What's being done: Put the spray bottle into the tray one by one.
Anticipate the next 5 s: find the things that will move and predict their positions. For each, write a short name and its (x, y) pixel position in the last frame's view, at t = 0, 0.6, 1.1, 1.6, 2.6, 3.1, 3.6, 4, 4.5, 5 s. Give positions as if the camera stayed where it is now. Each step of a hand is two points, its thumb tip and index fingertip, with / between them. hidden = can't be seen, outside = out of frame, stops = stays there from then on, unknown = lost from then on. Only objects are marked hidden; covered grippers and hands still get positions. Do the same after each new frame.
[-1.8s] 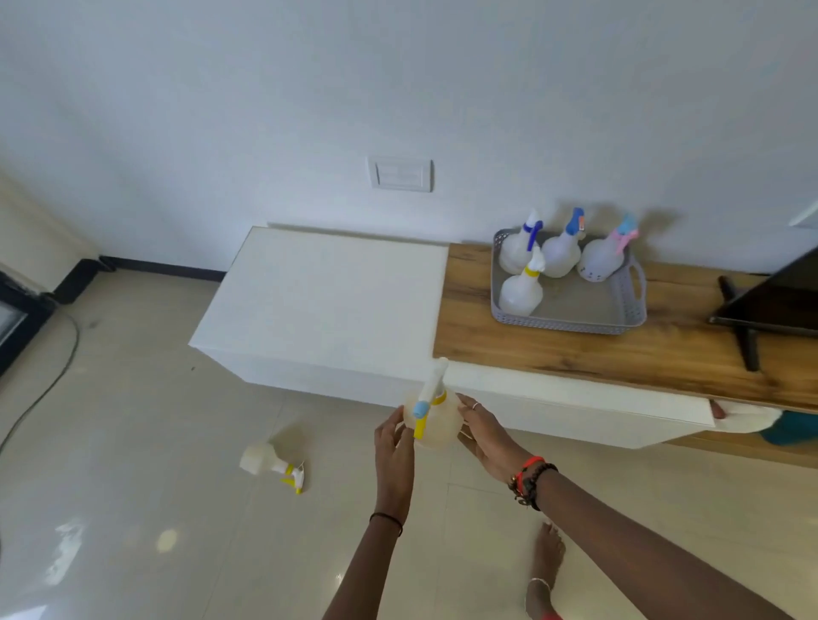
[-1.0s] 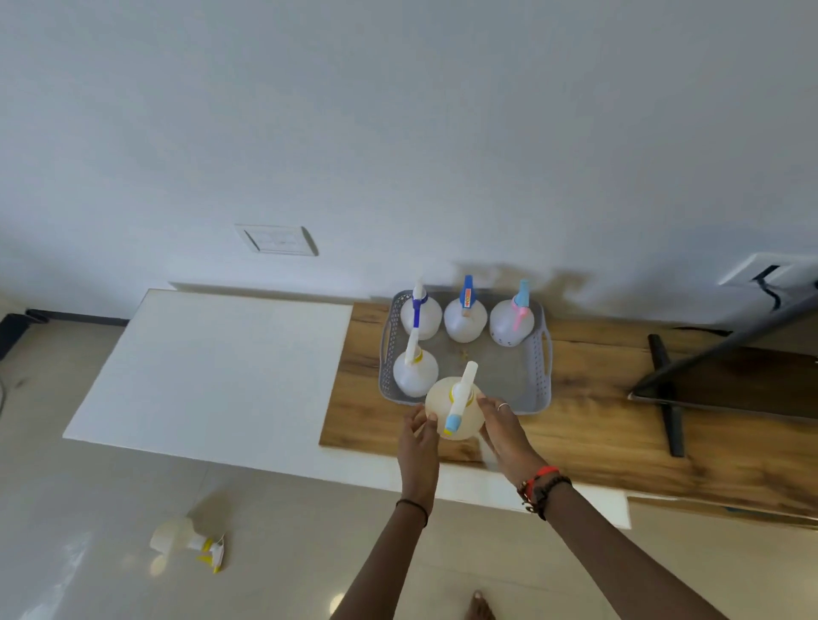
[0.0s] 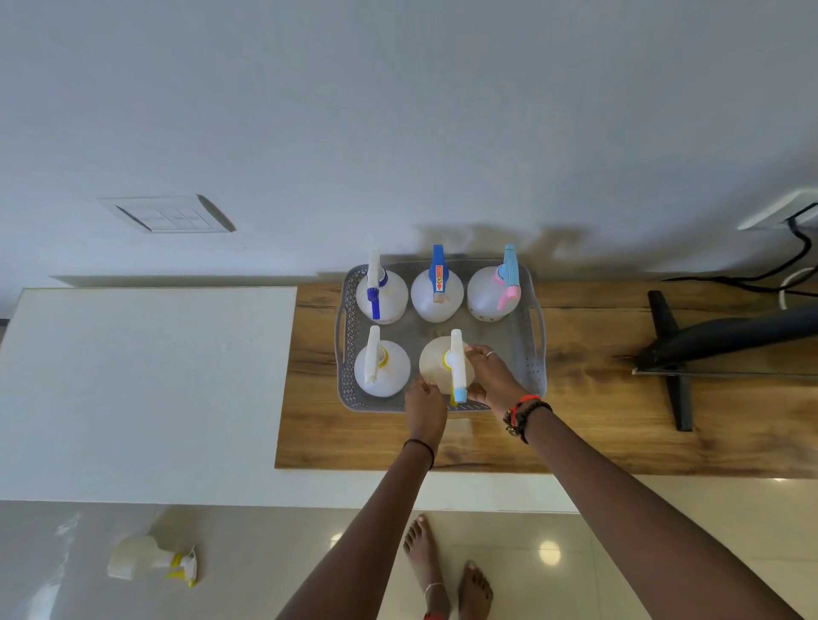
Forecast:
spray bottle with yellow trigger and yellow nozzle: (148, 559) (148, 559) (148, 559) (148, 559) (148, 559) (148, 559) (148, 559) (148, 559) (139, 565) outside
left hand: (430, 390)/(438, 384) (427, 393)/(437, 385) (419, 401)/(424, 381) (382, 469)/(379, 455) outside outside outside (137, 569)/(106, 565) (138, 573)/(116, 567) outside
right hand: (467, 351)/(462, 351) (461, 353)/(457, 352) (482, 360)/(475, 369) (458, 439)/(454, 438) outside outside (144, 578)/(139, 581) (145, 540)/(153, 548) (137, 547)/(158, 547) (45, 599)/(67, 597)

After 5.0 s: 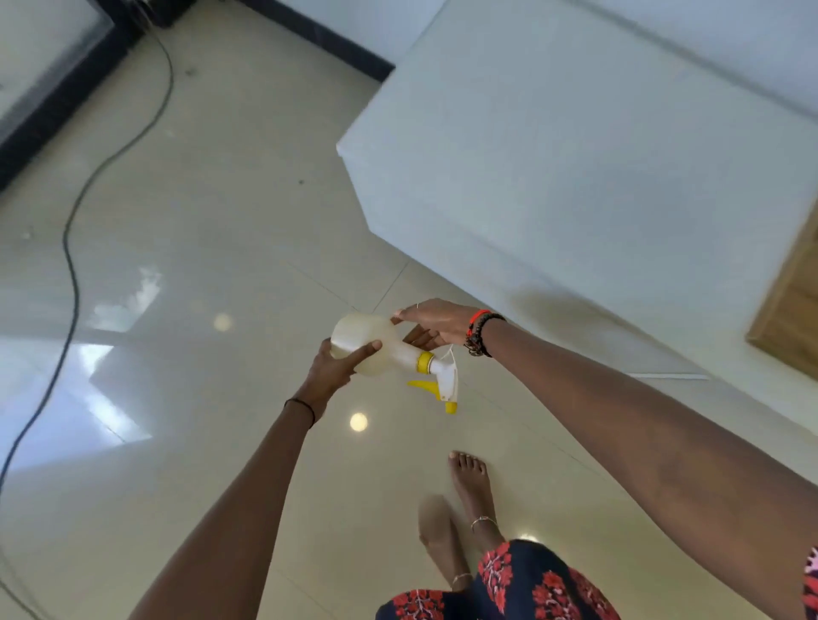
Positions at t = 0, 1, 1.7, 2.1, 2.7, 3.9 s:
spray bottle with yellow trigger and yellow nozzle: (381, 350) (751, 407) outside outside outside outside
left hand: (379, 343)/(358, 334) (801, 432)/(669, 374) unknown

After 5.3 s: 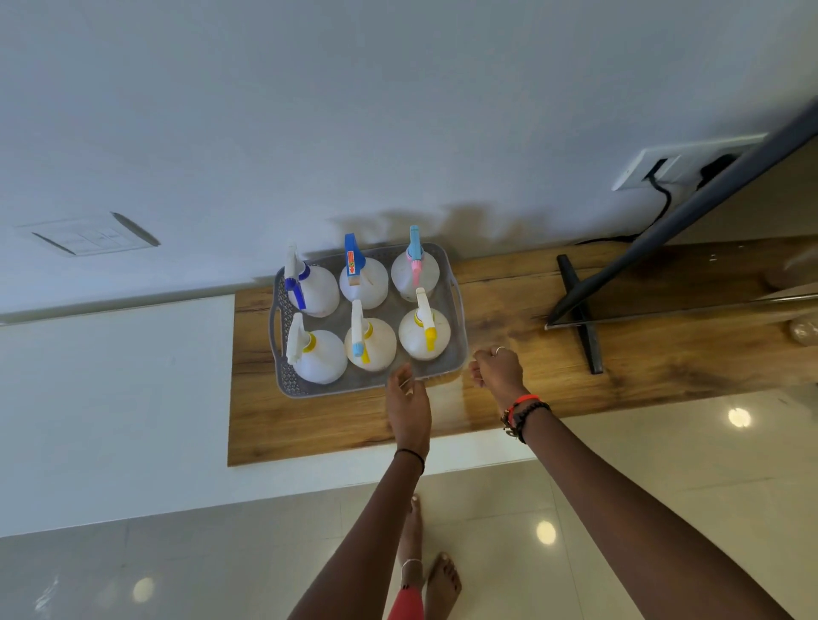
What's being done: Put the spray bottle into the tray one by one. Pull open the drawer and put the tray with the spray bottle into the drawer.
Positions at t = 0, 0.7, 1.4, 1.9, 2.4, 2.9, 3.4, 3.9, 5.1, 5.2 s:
white drawer: (404, 522) (404, 522) (404, 522) (404, 522) (409, 518) (404, 531) (402, 524) (403, 533) (410, 556) (411, 559)
left hand: (415, 384)/(408, 370) (349, 492)/(345, 479) (309, 547)/(307, 535) (297, 515)/(288, 506) (304, 511)/(295, 501) (315, 529)/(304, 507) (343, 547)/(335, 504) (344, 588)/(336, 539) outside outside
right hand: (480, 358)/(474, 362) (516, 454)/(516, 460) (537, 502)/(535, 505) (542, 471)/(550, 457) (536, 471)/(555, 456) (542, 501)/(566, 469) (473, 533)/(453, 488) (472, 570)/(455, 524) outside outside

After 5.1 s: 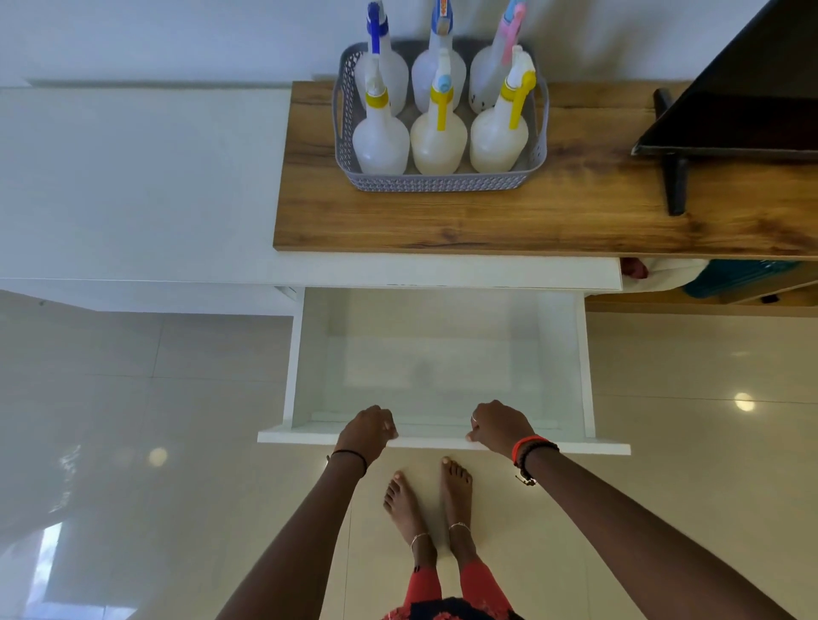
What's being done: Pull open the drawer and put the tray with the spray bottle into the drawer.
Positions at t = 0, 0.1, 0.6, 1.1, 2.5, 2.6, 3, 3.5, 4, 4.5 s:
spray bottle with yellow trigger and light blue nozzle: (438, 133) (438, 133) (438, 133) (438, 133) (438, 133) (438, 133) (438, 133) (438, 133) (438, 145) (437, 190)
spray bottle with yellow trigger and yellow nozzle: (500, 130) (500, 130) (500, 130) (500, 130) (500, 130) (500, 130) (500, 130) (500, 130) (501, 145) (501, 192)
grey perforated plastic tray: (440, 118) (440, 118) (440, 118) (440, 118) (440, 118) (440, 118) (440, 118) (442, 117) (443, 129) (442, 174)
white drawer: (441, 368) (442, 373) (441, 389) (442, 394) (441, 400) stops
left hand: (388, 430)/(389, 433) (388, 436)/(389, 438) (386, 463)/(387, 462) (385, 473)/(388, 473) (287, 173)/(295, 175) (286, 150)/(295, 151) (316, 102)/(328, 108) (342, 104)/(355, 107) (338, 116)/(348, 117) (333, 160)/(345, 165)
right hand: (472, 433)/(482, 433) (471, 440)/(481, 437) (473, 472)/(480, 466) (473, 482)/(486, 488) (566, 148)/(561, 140) (571, 127)/(566, 116) (565, 92)/(557, 94) (545, 94)/(541, 104) (544, 107)/(543, 113) (550, 158)/(552, 157)

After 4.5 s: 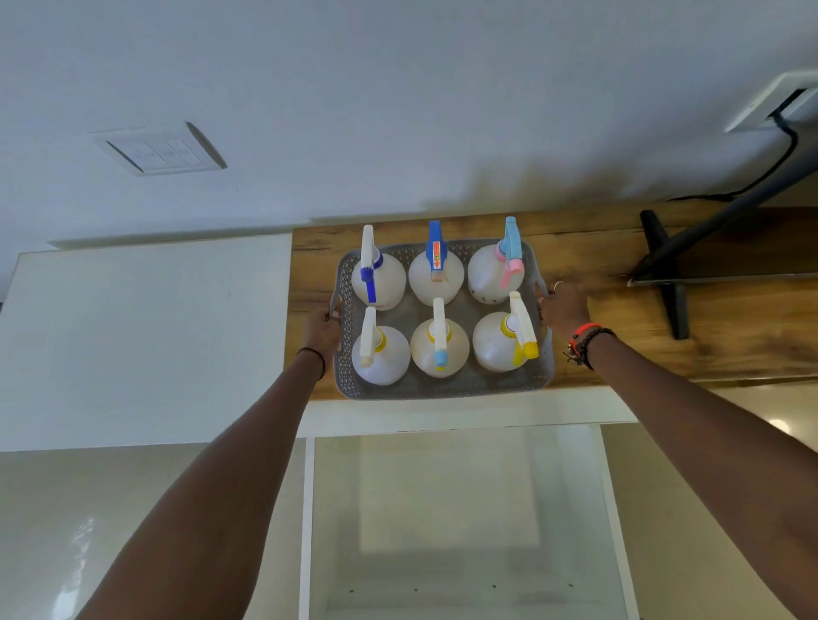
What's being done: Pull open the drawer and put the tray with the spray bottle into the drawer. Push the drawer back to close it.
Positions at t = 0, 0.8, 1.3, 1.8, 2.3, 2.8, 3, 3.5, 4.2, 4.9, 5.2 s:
spray bottle with yellow trigger and light blue nozzle: (440, 345) (439, 497) (453, 574) (460, 576) (454, 549) (450, 536) stops
spray bottle with yellow trigger and yellow nozzle: (502, 339) (513, 489) (530, 567) (528, 568) (511, 541) (502, 531) (501, 529) stops
grey perforated plastic tray: (442, 320) (441, 462) (455, 536) (461, 541) (455, 519) (451, 508) (450, 507) stops
left hand: (335, 316)/(347, 315) (318, 452)/(328, 437) (332, 518)/(342, 501) (353, 530)/(360, 514) (365, 513)/(371, 503) (370, 502)/(376, 494) (371, 503)/(378, 493) (371, 495)/(376, 485) (362, 508)/(359, 494) (380, 604)/(384, 594) outside
right hand: (547, 302)/(549, 309) (558, 446)/(554, 445) (577, 519)/(565, 515) (572, 520)/(559, 515) (550, 503)/(539, 497) (536, 492)/(529, 490) (535, 488)/(528, 486) (532, 482)/(526, 481) (538, 496)/(537, 488) (550, 606)/(539, 593) outside

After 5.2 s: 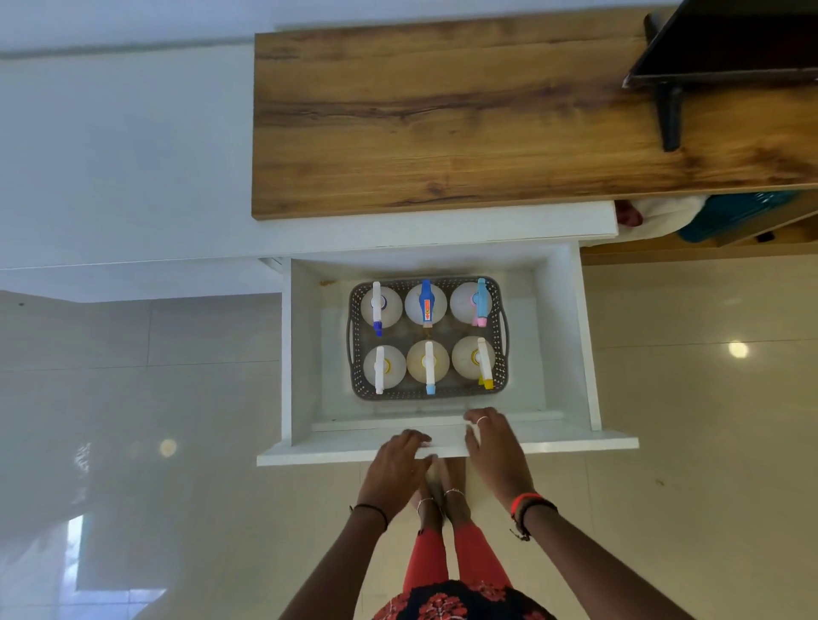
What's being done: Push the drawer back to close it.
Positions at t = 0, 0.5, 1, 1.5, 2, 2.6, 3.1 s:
spray bottle with yellow trigger and light blue nozzle: (428, 362) (428, 362) (426, 338) (423, 301) (424, 297) (421, 268) hidden
spray bottle with yellow trigger and yellow nozzle: (474, 359) (474, 359) (472, 334) (469, 297) (469, 293) (465, 266) hidden
grey perforated plastic tray: (428, 337) (428, 337) (426, 315) (423, 287) (424, 287) (423, 275) (422, 263)
white drawer: (438, 353) (440, 354) (436, 336) (434, 314) (435, 311) (434, 291) (434, 276)
left hand: (427, 447)/(428, 430) (421, 447)/(434, 428) (418, 413)/(430, 398) (412, 356)/(394, 363) (364, 360)/(371, 371) (335, 325)/(360, 331) (316, 300)/(349, 308)
right hand: (469, 428)/(465, 414) (448, 436)/(442, 428) (449, 401)/(444, 404) (464, 357)/(479, 359) (482, 353)/(484, 365) (513, 303)/(492, 318) (561, 272)/(521, 291)

